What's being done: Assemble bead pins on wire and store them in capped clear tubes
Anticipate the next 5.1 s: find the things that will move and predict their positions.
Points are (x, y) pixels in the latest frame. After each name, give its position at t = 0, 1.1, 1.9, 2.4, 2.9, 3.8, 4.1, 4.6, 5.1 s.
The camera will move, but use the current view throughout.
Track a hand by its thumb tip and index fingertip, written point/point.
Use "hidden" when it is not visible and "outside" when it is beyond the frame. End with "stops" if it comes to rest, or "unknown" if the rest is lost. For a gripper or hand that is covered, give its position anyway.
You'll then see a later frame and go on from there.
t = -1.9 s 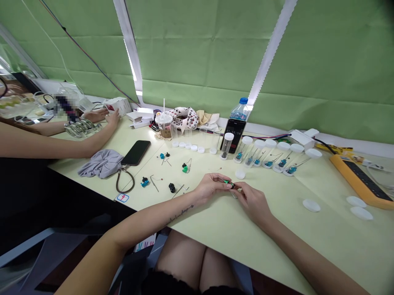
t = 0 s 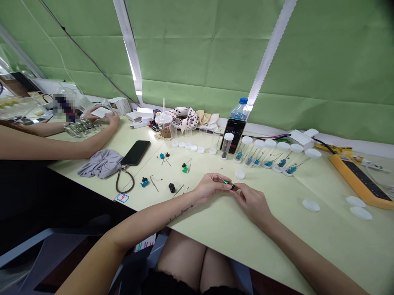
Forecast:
green and black bead pin: (230, 184) (227, 181) (232, 185) (237, 187) (264, 162) (233, 163) (233, 166) hidden hidden
small metal hex key: hidden (235, 195) (233, 194) (233, 194) (233, 194) (233, 194) (233, 194) (233, 194) (236, 180)
clear plastic tube: (244, 166) (244, 166) (244, 166) (244, 166) (244, 166) (235, 161) (234, 164) (224, 163) (225, 163)
left hand: (231, 187)/(231, 182) (229, 180)/(233, 176) (234, 182)/(235, 187) (238, 193)/(240, 190) (247, 174)/(243, 157) (238, 170)/(238, 153) (237, 170)/(240, 159) (227, 162)/(229, 157) (229, 163)/(236, 149)
right hand: (234, 192)/(234, 189) (236, 190)/(235, 185) (248, 183)/(241, 180) (252, 180)/(248, 182) (288, 154)/(281, 157) (242, 153)/(243, 158) (239, 154)/(241, 157) (238, 182)/(242, 188) (241, 183)/(239, 189)

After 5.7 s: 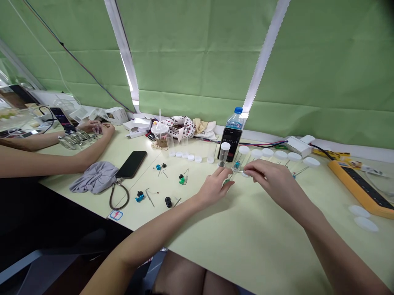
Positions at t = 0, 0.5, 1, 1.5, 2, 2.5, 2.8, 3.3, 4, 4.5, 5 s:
green and black bead pin: (225, 182) (231, 187) (231, 187) (233, 188) stops
small metal hex key: (238, 171) (237, 179) (238, 182) (241, 184) (241, 185) hidden hidden hidden hidden hidden hidden
clear plastic tube: (227, 177) (236, 181) (238, 182) (241, 183) (241, 184) (238, 183) stops
white round cap: hidden hidden (310, 218) (255, 179) (256, 176) (242, 176) (238, 178) (237, 178) (236, 179) (242, 178) (241, 179)
left hand: (233, 182)/(235, 175) (239, 189)/(234, 168) (238, 193)/(237, 178) (242, 197)/(240, 177) (242, 198)/(240, 177) (242, 198)/(240, 177) (241, 198)/(240, 180) (238, 195)/(238, 189) (231, 192)/(235, 191) (236, 196)/(239, 190) (234, 196)/(239, 187)
right hand: (250, 171)/(247, 174) (254, 170)/(240, 165) (303, 216)/(304, 213) (259, 184)/(254, 173) (258, 181)/(254, 170) (247, 180)/(237, 169) (239, 185)/(235, 170) (241, 182)/(234, 172) (231, 181)/(233, 173) (237, 184)/(241, 175) (238, 186)/(241, 173)

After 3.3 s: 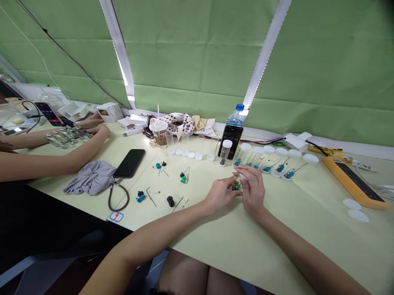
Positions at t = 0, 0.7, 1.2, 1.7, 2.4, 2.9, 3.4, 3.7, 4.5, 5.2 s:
green and black bead pin: (236, 186) (239, 186) (238, 188) (237, 188) (268, 172) stops
clear plastic tube: (239, 182) (239, 183) (241, 183) (241, 183) (272, 170) (274, 167) stops
white round cap: (243, 176) (240, 177) (247, 176) (246, 176) (281, 161) (281, 158) stops
white round cap: (358, 216) (358, 216) (358, 216) (358, 216) (358, 216) (358, 216) (293, 198) (266, 190) (254, 187) (257, 190)
clear plastic tube: (212, 150) (212, 150) (212, 150) (212, 150) (212, 150) (212, 150) (212, 150) (213, 151) (213, 139) (225, 176)
left hand: (242, 193)/(241, 187) (235, 190)/(238, 188) (238, 194)/(241, 187) (237, 194)/(241, 185) (241, 206)/(246, 189) (240, 204)/(247, 188) (238, 197)/(244, 185) (216, 160)/(220, 155) (219, 146)/(215, 140) (214, 180)/(216, 174)
right hand: (245, 180)/(238, 171) (234, 179)/(237, 171) (241, 182)/(245, 172) (242, 184)/(245, 171) (270, 172)/(288, 157) (308, 184)/(317, 173) unknown

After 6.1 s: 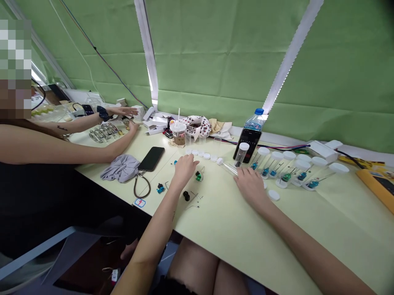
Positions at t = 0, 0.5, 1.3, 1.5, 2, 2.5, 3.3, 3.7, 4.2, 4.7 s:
clear plastic tube: (230, 167) (253, 182) (256, 186) (269, 192) (274, 193) (270, 191) stops
black bead piece: (187, 196) (187, 196) (205, 200) (213, 203) (234, 210) stops
small metal hex key: (191, 200) (191, 200) (191, 200) (191, 200) (191, 200) (191, 200) (191, 200) (191, 200) (191, 200) (236, 219)
thin wire pin: (200, 199) (200, 199) (210, 208) (217, 212) (237, 223) (236, 220) (238, 219) (238, 207) (231, 208) hidden
left hand: (198, 162)/(194, 162) (182, 181)/(197, 187) (206, 184)/(220, 195) (222, 185)/(237, 199) (236, 180)/(251, 196) (240, 184)/(242, 190) (234, 181)/(236, 185) (233, 181)/(235, 184) (232, 180)/(234, 184) (230, 174)/(232, 179)
right hand: (237, 176)/(237, 170) (257, 183)/(257, 172) (260, 189)/(261, 173) (270, 192)/(270, 175) (273, 193)/(284, 174) (249, 223)/(244, 224) (240, 215)/(235, 214) (242, 206)/(239, 206) (240, 207)/(234, 207) (245, 222)/(235, 222)

